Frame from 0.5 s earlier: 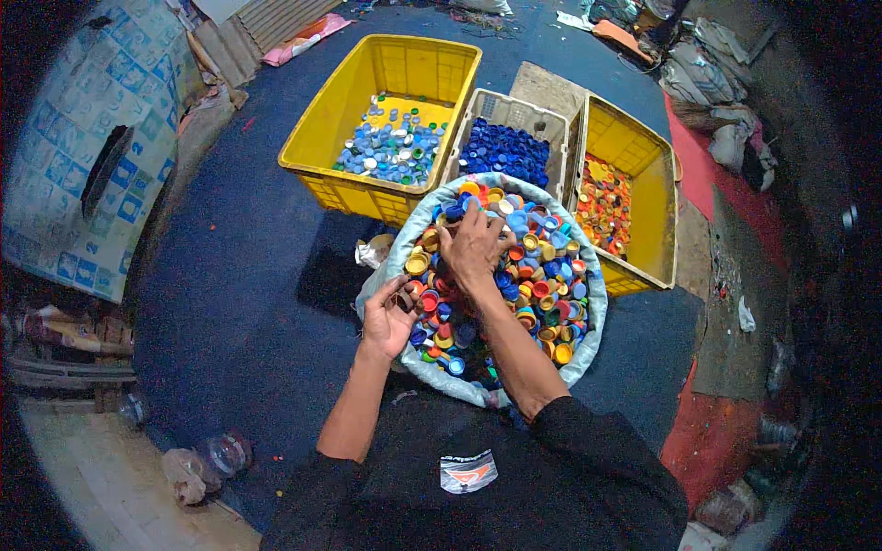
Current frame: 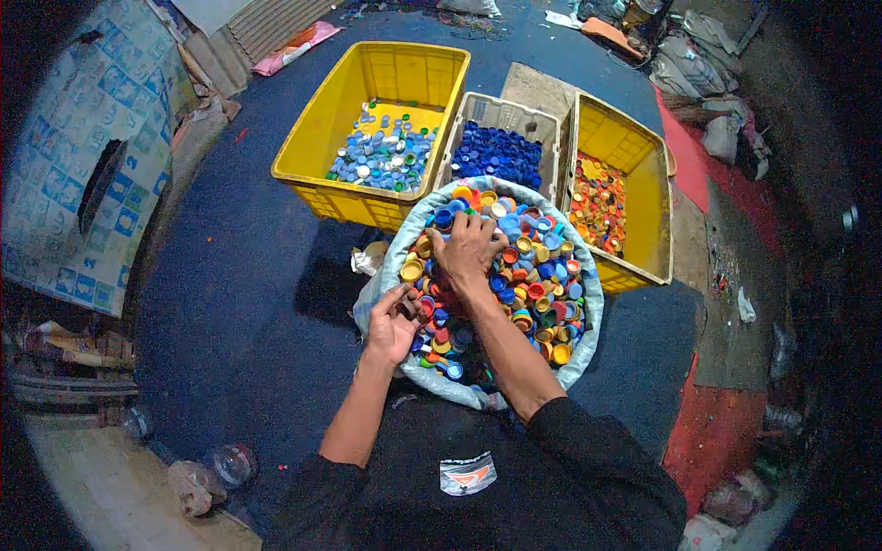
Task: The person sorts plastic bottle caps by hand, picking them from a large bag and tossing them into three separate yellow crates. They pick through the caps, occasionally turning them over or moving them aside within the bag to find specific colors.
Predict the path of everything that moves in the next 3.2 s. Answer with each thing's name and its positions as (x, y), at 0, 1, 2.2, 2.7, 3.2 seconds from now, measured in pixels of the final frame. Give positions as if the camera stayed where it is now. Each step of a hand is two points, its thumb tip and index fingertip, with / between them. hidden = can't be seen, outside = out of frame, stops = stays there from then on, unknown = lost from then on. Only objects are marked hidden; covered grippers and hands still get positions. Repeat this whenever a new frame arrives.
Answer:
bunch of dark brown bottle caps: (407, 307) (396, 309) hidden (499, 201) (456, 233)
dark brown bottle cap: hidden hidden (572, 327) (552, 309) hidden
left hand: (397, 288)/(407, 285) (392, 287)/(401, 282) (530, 223)/(523, 208) (502, 200)/(501, 196) (454, 225)/(457, 224)
right hand: (434, 233)/(459, 222) (492, 236)/(496, 221) (588, 307)/(573, 294) (561, 280)/(555, 270) (523, 235)/(523, 200)

